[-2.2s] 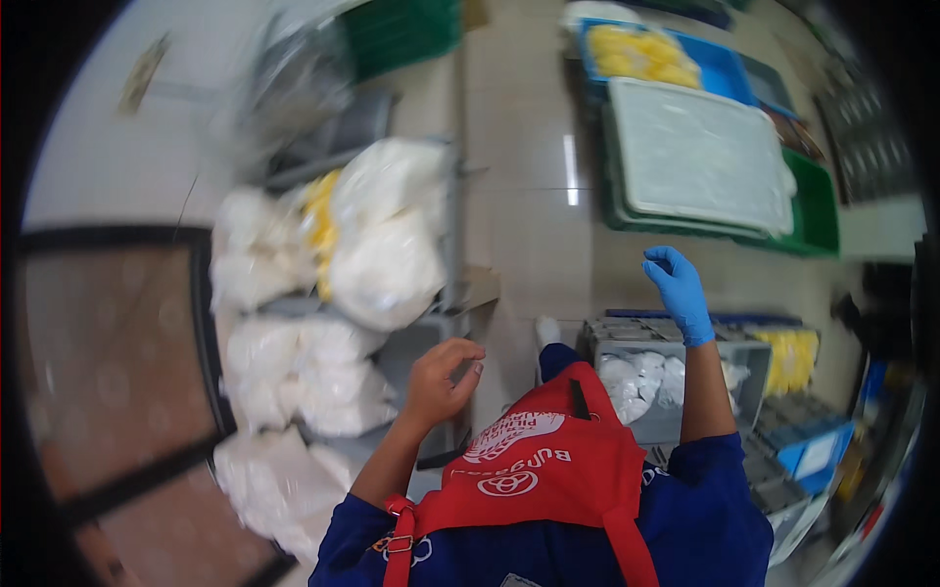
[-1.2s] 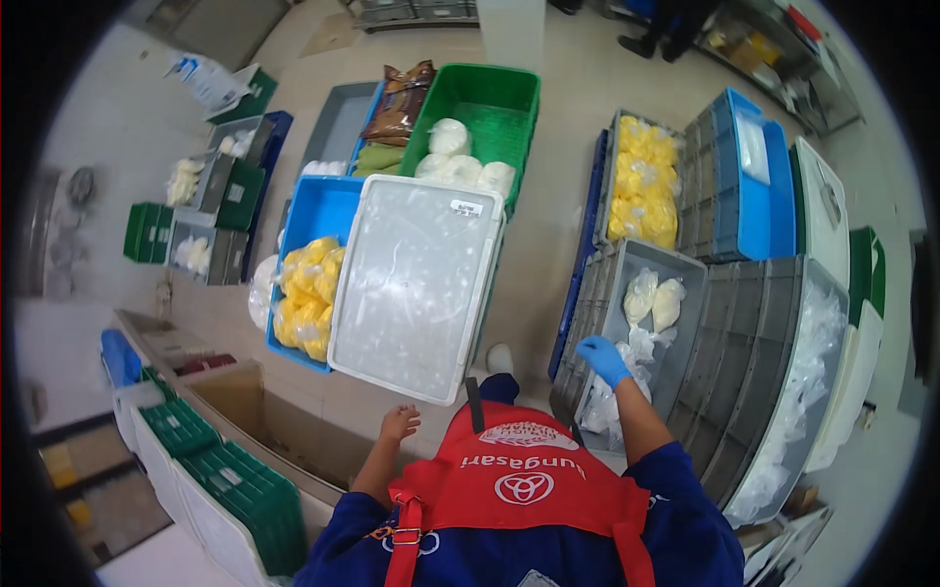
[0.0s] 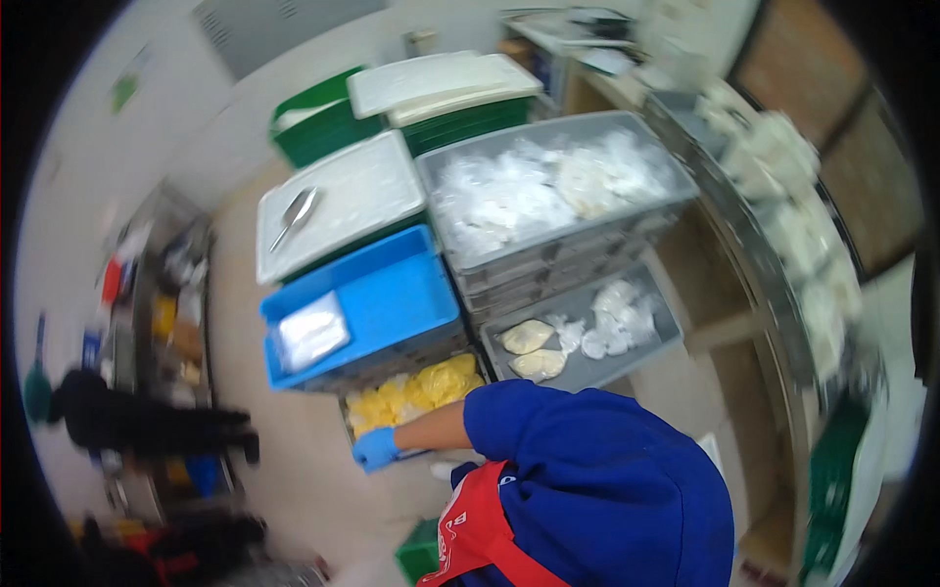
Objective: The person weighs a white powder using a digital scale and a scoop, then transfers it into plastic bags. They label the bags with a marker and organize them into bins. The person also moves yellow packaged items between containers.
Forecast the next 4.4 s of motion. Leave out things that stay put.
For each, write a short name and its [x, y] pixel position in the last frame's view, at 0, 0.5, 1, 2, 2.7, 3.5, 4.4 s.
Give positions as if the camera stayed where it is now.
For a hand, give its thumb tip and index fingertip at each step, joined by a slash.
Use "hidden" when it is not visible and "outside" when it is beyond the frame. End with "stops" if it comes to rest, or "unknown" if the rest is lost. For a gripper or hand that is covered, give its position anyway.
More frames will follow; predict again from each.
small bag of white powder: hidden hidden hidden [718, 117] [718, 117] [718, 117] [679, 125]
left hand: [425, 540]/[427, 538] [332, 476]/[334, 475] [428, 456]/[431, 458] [581, 364]/[577, 363] [772, 260]/[770, 260] [690, 126]/[687, 125] [680, 107]/[675, 101]
right hand: [374, 469]/[374, 464] [570, 427]/[574, 429] [566, 452]/[570, 455] [668, 435]/[662, 445] [798, 280]/[795, 278] [739, 145]/[737, 149] [704, 109]/[709, 113]

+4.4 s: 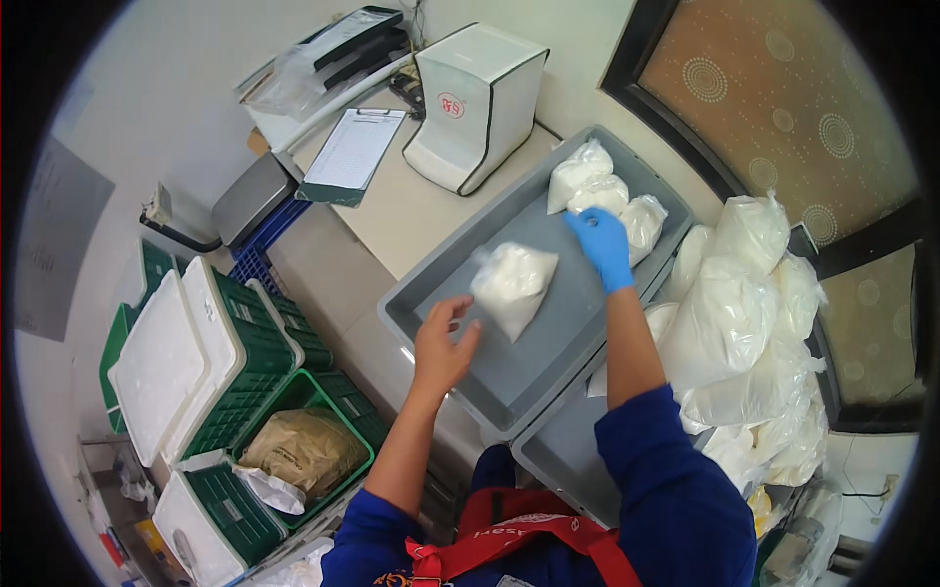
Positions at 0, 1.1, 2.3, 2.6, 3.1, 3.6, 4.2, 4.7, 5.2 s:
small bag of white powder: [514, 286] [542, 344] [665, 521] [660, 511] [663, 512] [663, 512] [663, 512] [663, 512] hidden
small bag of white powder: [599, 198] [697, 466] [668, 525] [666, 525] [668, 518] [668, 521] [664, 518] [683, 532] [683, 532]
small bag of white powder: [577, 172] [577, 172] [577, 172] [577, 172] [577, 172] [577, 172] [564, 226] [553, 437] [706, 553]
small bag of white powder: [642, 226] [642, 226] hidden hidden hidden [639, 233] [607, 230] [639, 412] [705, 537]
left hand: [483, 327]/[473, 302] [513, 314]/[500, 309] [677, 529]/[681, 513] [646, 543]/[664, 525] [621, 301]/[614, 284] [640, 218]/[626, 187] [581, 220]/[554, 213] [590, 404]/[566, 412] [707, 549]/[702, 546]
right hand: [577, 219]/[591, 215] [697, 461]/[715, 444] [638, 548]/[680, 515] [651, 537]/[673, 519] [647, 527]/[673, 517] [649, 536]/[655, 537] [646, 529]/[655, 529] [659, 530]/[695, 487] [681, 561]/[704, 550]

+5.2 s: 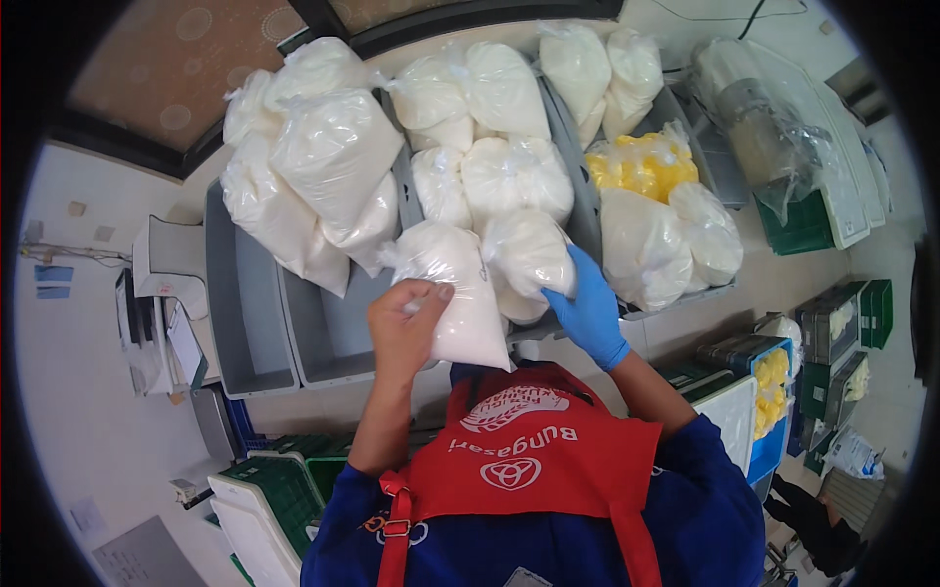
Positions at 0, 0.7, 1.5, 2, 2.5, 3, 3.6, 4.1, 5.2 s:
small bag of white powder: [451, 291] [465, 289] [471, 290] [464, 284] stops
small bag of white powder: [529, 254] [572, 273] stops
large bag of white powder: [645, 249] [645, 249] [645, 249] [645, 249] [658, 249] [682, 249] [678, 255] [683, 269] [236, 499]
large bag of white powder: [708, 233] [708, 233] [708, 233] [708, 233] [717, 226] [745, 222] [715, 227] [714, 236] [193, 276]
left hand: [447, 286]/[441, 291] [479, 324]/[468, 321] [475, 310]/[464, 282] [595, 308]/[604, 285] [663, 243]/[653, 237] [698, 199]/[684, 198] [682, 270]/[664, 228] [691, 244]/[677, 229] [241, 532]/[238, 543]
right hand: [545, 299]/[563, 259] [502, 340]/[500, 305] [528, 318]/[527, 284] [693, 276]/[723, 255] [731, 206]/[729, 195] [750, 209]/[744, 208] [712, 245]/[706, 235] [725, 222]/[720, 213] [200, 218]/[205, 214]

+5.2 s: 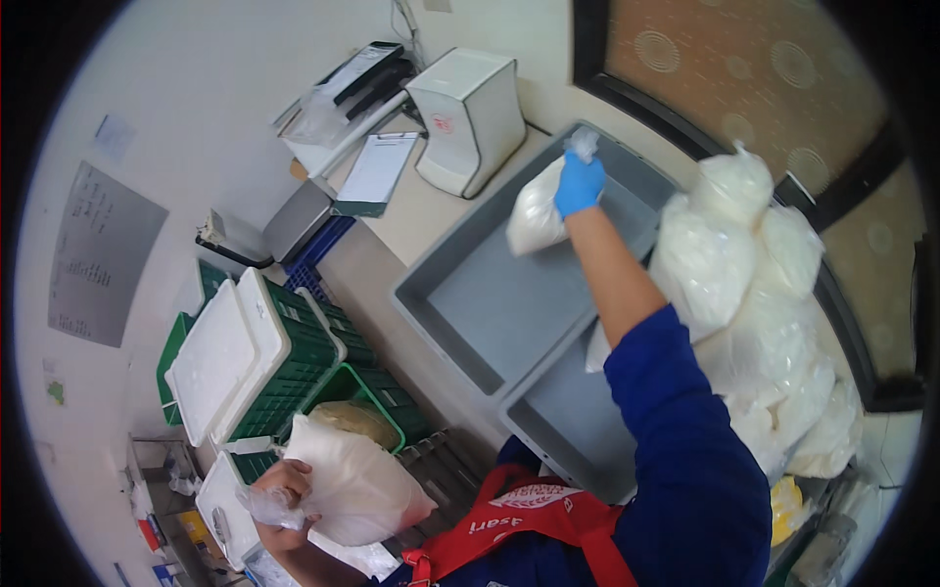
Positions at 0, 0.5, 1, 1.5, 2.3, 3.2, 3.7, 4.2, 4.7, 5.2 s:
large bag of white powder: [352, 481] [438, 351] [618, 204] stops
large bag of white powder: [540, 207] [579, 158] [579, 158] [563, 158] [637, 210] [637, 210] [637, 210] [637, 210] hidden hidden
large bag of white powder: hidden hidden hidden hidden [758, 564] [750, 557] outside outside [365, 500] [397, 398]
large bag of white powder: hidden hidden hidden hidden hidden [723, 552] [775, 576] [671, 495] [578, 195] [571, 158]
left hand: [326, 519]/[294, 507] [436, 347]/[428, 311] [557, 237]/[558, 190] [430, 314]/[415, 280] [420, 289]/[406, 276] [723, 551]/[732, 539] [766, 561]/[771, 550] outside/[457, 584] [329, 530]/[305, 530] [361, 420]/[334, 414]
right hand: [569, 148]/[570, 148] [477, 321]/[445, 315] [625, 222]/[623, 232] [548, 197]/[539, 176] [573, 461]/[556, 428] [715, 561]/[728, 559] outside/[795, 574] [714, 500]/[718, 471] [593, 156]/[599, 162] [573, 132]/[570, 133]

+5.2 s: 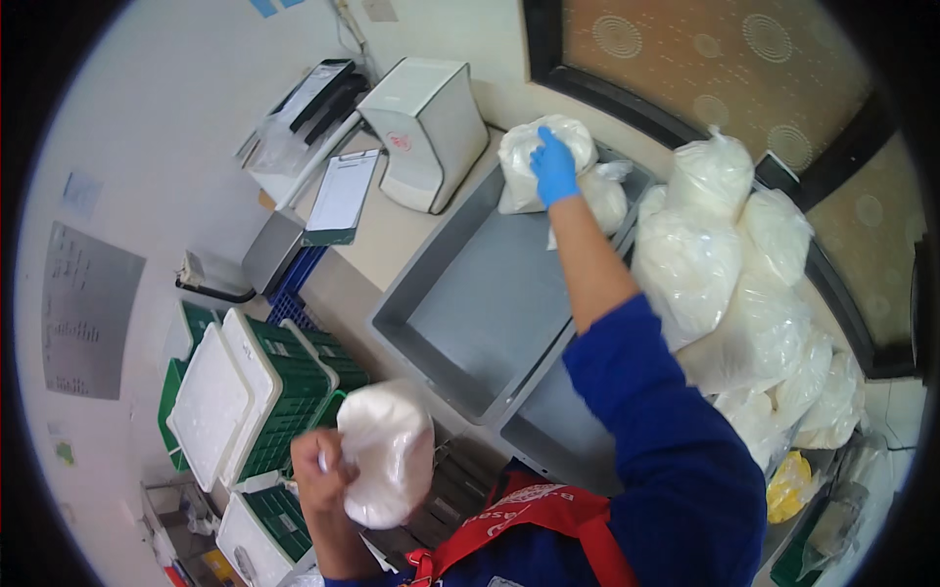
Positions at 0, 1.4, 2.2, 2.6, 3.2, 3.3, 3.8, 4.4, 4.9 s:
large bag of white powder: [386, 452] [615, 180] hidden hidden hidden hidden hidden hidden hidden
bunch of yellow packets: [789, 486] [789, 486] [789, 486] [789, 486] [763, 463] [760, 473] [722, 518] [722, 518] [731, 517]
yellow packet: [768, 478] [768, 478] [768, 478] [768, 478] [768, 478] [768, 478] [775, 483] [729, 545] [739, 566]
left hand: [357, 469]/[330, 466] [583, 172]/[544, 186] [782, 426]/[795, 405] [748, 533]/[757, 519] [800, 458]/[793, 451] [794, 468]/[790, 459] [763, 467]/[764, 451] [716, 510]/[725, 494] [771, 504]/[769, 496]
right hand: [539, 132]/[537, 133] [643, 435]/[645, 409] [746, 571]/[754, 559] outside [717, 586]/[716, 576] [724, 572]/[721, 564] [722, 569]/[720, 562] [727, 571]/[725, 561] outside

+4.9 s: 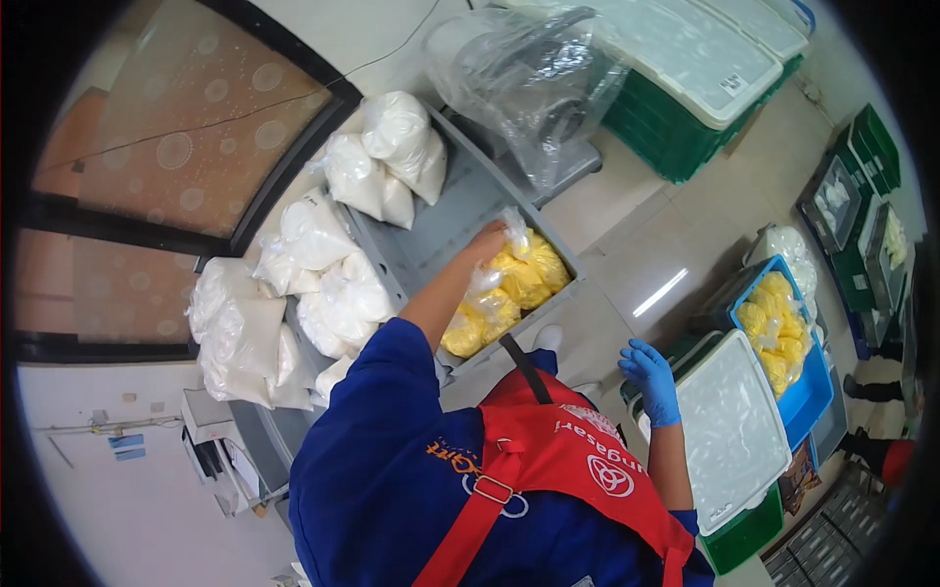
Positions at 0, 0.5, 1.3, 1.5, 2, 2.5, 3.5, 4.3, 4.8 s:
left hand: [500, 224]/[504, 220] [605, 265]/[606, 251] [658, 392]/[673, 382] [669, 451]/[679, 444] [691, 535]/[693, 524] [703, 580]/[708, 569] outside outside outside
right hand: [636, 353]/[631, 342] [681, 416]/[679, 409] [609, 482]/[602, 482] [602, 497]/[595, 495] [623, 556]/[619, 553] [598, 582]/[596, 580] outside outside outside

